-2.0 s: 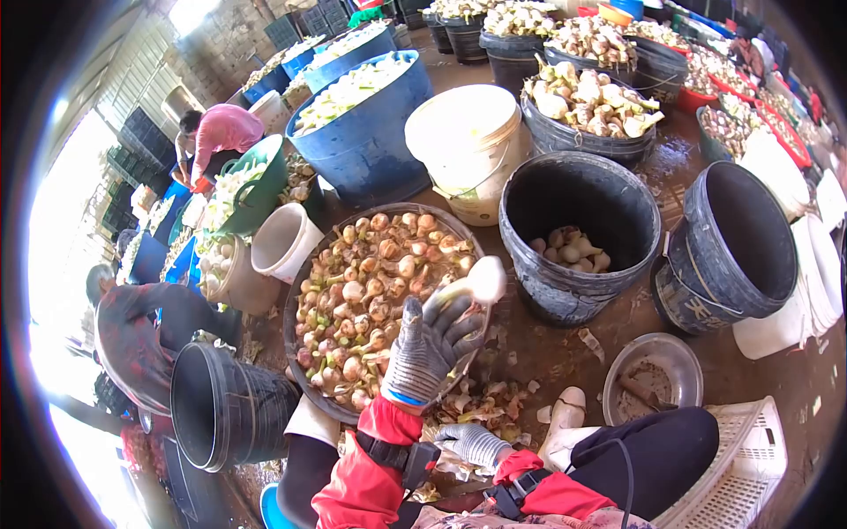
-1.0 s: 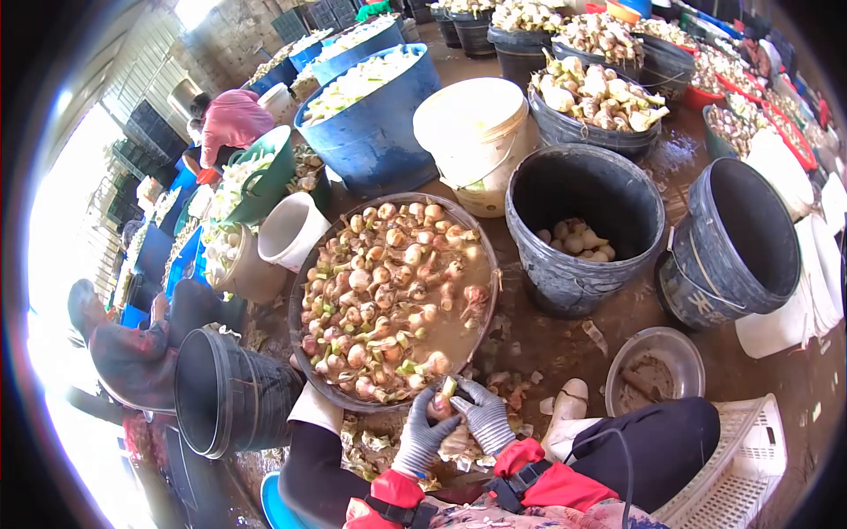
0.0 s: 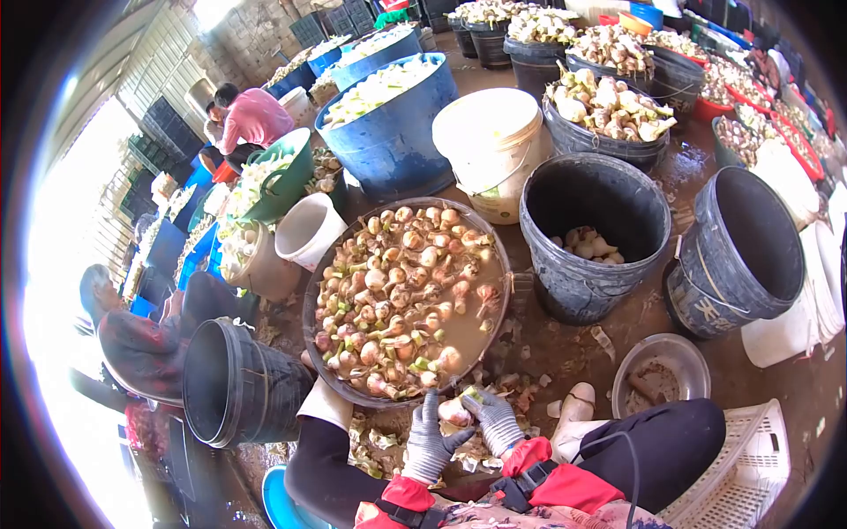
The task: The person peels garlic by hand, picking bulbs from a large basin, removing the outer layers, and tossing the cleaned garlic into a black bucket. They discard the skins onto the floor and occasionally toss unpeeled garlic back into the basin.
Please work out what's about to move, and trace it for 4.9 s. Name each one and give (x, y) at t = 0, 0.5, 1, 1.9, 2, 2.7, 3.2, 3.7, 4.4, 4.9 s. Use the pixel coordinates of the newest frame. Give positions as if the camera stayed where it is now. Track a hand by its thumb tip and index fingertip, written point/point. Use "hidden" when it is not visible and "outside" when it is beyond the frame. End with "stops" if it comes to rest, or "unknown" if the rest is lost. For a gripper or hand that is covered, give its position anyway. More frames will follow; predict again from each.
garlic bulb with green stem: (455, 411) (442, 404) (438, 407) (430, 426) (435, 427) (423, 425) (469, 349) hidden hidden hidden
large pinkish garlic bulb: (449, 358) (449, 358) (449, 358) (449, 358) (449, 358) (449, 358) hidden hidden (441, 395) (452, 412)
left hand: (463, 422)/(432, 396) (415, 391)/(441, 396) (415, 405)/(426, 401) (438, 429)/(427, 428) (442, 432)/(431, 430) (412, 438)/(416, 425) (450, 351)/(457, 353) (455, 364)/(458, 350) (444, 409)/(429, 385) (463, 428)/(439, 411)
right hand: (465, 399)/(459, 399) (467, 396)/(462, 391) (454, 409)/(450, 395) (446, 419)/(445, 401) (451, 417)/(448, 402) (461, 408)/(458, 396) (494, 378)/(491, 382) (460, 406)/(456, 402) (460, 397)/(461, 379) (465, 401)/(463, 384)

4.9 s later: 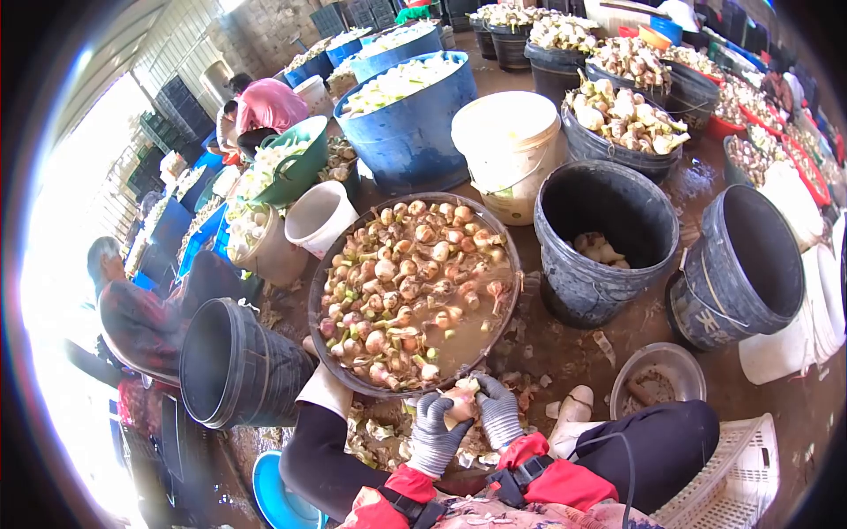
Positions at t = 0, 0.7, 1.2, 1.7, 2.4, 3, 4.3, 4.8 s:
large pinkish garlic bulb: (458, 403) (431, 404) (441, 397) (412, 426) (444, 426) (432, 416) hidden hidden
left hand: (467, 420)/(445, 402) (409, 394)/(425, 388) (459, 404)/(429, 385) (383, 406)/(411, 407) (427, 412)/(433, 412) (416, 410)/(426, 407) (452, 304)/(443, 295) (444, 340)/(447, 341)
right hand: (470, 394)/(469, 377) (445, 411)/(441, 409) (445, 422)/(440, 418) (480, 410)/(484, 395) (458, 406)/(453, 390) (463, 393)/(460, 382) (464, 401)/(461, 398) (466, 396)/(463, 396)

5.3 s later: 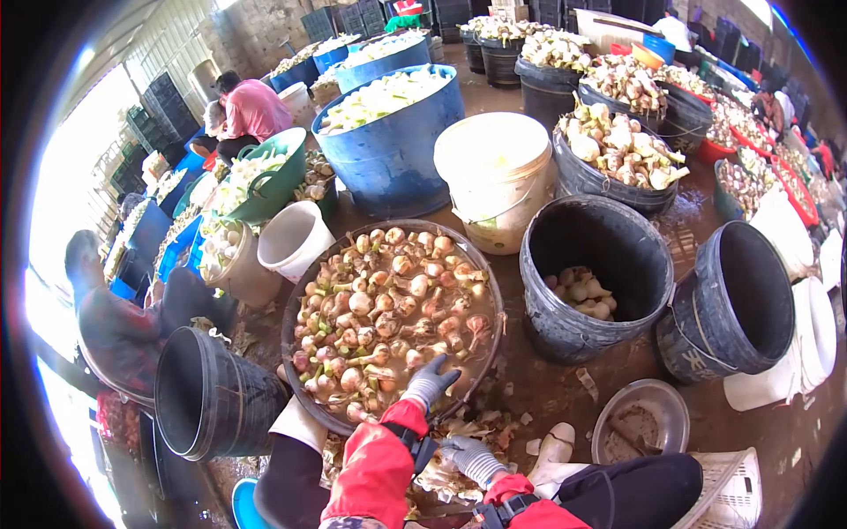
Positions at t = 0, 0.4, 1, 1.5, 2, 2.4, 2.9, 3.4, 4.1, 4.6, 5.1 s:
small pinkish garlic bulb: hidden hidden hidden hidden (431, 428) (436, 459) (426, 456) (419, 453) (392, 469) (389, 449) (610, 293)
left hand: (459, 378)/(441, 360) (448, 383)/(431, 368) (422, 392)/(418, 380) (443, 379)/(428, 358) (436, 435)/(425, 413) (448, 467)/(430, 444) (401, 448)/(424, 440) (392, 420)/(406, 422) (371, 456)/(389, 456) (370, 443)/(390, 446) (476, 324)/(476, 319)
right hand: (444, 449)/(443, 446) (446, 431)/(449, 420) (472, 427)/(472, 417) (465, 420)/(460, 417) (452, 431)/(449, 419) (442, 447)/(442, 429) (445, 455)/(437, 440) (423, 477)/(425, 462) (460, 444)/(456, 439) (449, 464)/(446, 454) (429, 466)/(427, 469)

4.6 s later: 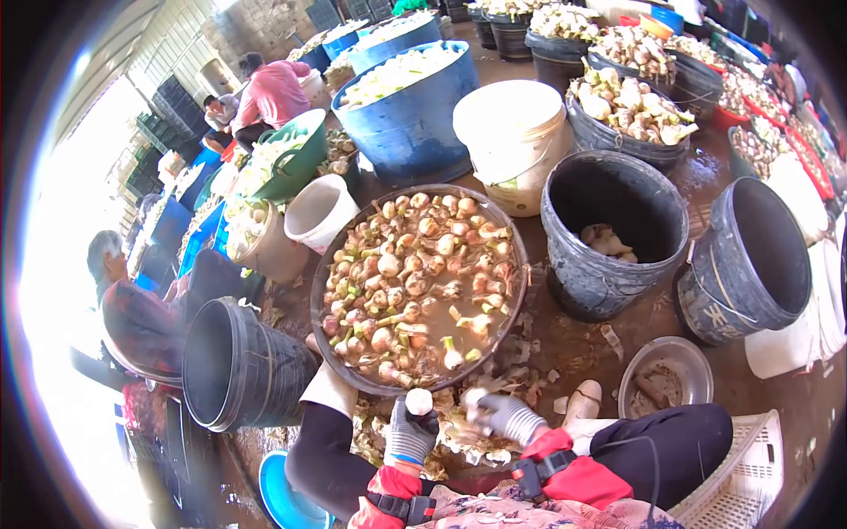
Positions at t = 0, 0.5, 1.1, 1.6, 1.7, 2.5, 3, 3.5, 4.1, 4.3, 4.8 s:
small pinkish garlic bulb: (418, 402) (628, 235) hidden hidden hidden hidden hidden hidden hidden hidden hidden
garlic bulb with short stem: hidden hidden hidden hidden (451, 354) (466, 418) (463, 414) (464, 404) (444, 401) (445, 414) (418, 414)
left hand: (399, 396)/(419, 398) (502, 265)/(502, 264) (511, 305)/(504, 294) (474, 349)/(470, 352) (457, 357)/(459, 349) (477, 427)/(457, 389) (481, 423)/(445, 390) (460, 407)/(456, 391) (452, 397)/(439, 390) (425, 396)/(436, 397) (399, 406)/(423, 404)
right hand: (478, 415)/(475, 406) (458, 419)/(456, 423) (465, 406)/(464, 405) (476, 398)/(481, 407) (480, 400)/(483, 402) (473, 406)/(470, 386) (473, 400)/(470, 381) (474, 393)/(471, 386) (460, 407)/(455, 398) (487, 387)/(483, 380) (516, 373)/(510, 372)

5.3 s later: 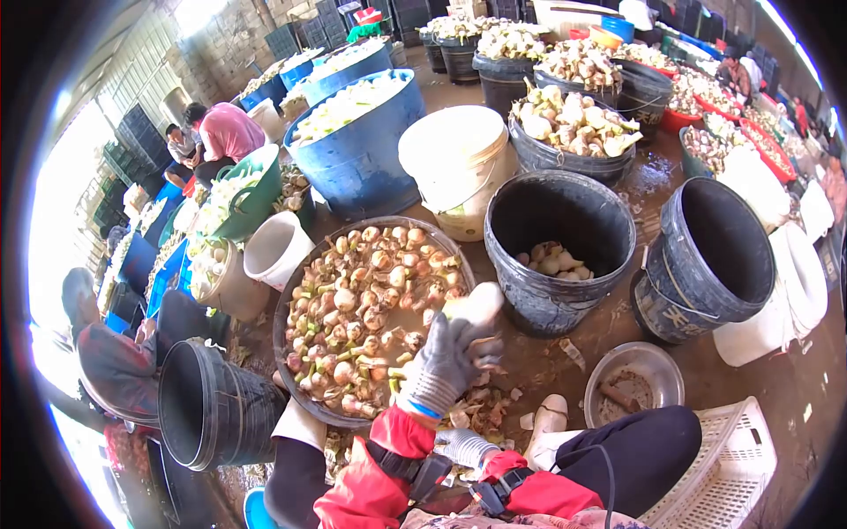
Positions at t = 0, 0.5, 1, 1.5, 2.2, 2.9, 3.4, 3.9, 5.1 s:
garlic bulb with green stem: (409, 371) (409, 371) (415, 401) (436, 428) (418, 426) (416, 432) (383, 433) (447, 327) hidden
left hand: (435, 318)/(471, 319) (395, 388)/(385, 388) (423, 410)/(417, 388) (446, 437)/(423, 407) (420, 427)/(413, 421) (398, 424)/(409, 418) (366, 436)/(378, 429) (408, 352)/(428, 346) (401, 421)/(398, 413)
right hand: (434, 447)/(433, 444) (424, 441)/(424, 435) (436, 401)/(434, 390) (446, 415)/(442, 397) (433, 418)/(432, 406) (440, 417)/(436, 401) (495, 386)/(492, 380) (439, 441)/(440, 429) (440, 412)/(439, 403)

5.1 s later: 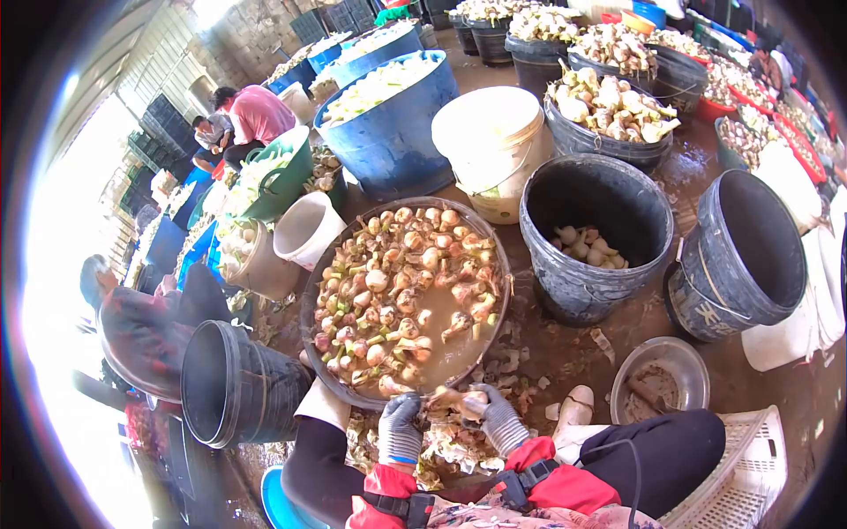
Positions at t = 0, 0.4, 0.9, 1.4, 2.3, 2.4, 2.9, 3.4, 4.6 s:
brownish garlic bulb: (466, 402) (450, 418) (457, 423) (444, 411) (429, 413) (432, 421) (430, 440) (417, 423) hidden
left hand: (427, 406)/(423, 397) (463, 432)/(439, 405) (468, 438)/(446, 408) (425, 421)/(445, 404) (441, 414)/(432, 404) (422, 408)/(427, 409) (430, 433)/(430, 418) (393, 425)/(413, 418) (469, 262)/(463, 260)
right hand: (466, 399)/(466, 388) (458, 409)/(456, 399) (468, 409)/(465, 390) (465, 403)/(459, 393) (447, 421)/(443, 411) (458, 414)/(454, 404) (449, 425)/(450, 406) (506, 372)/(503, 361) (470, 402)/(466, 396)

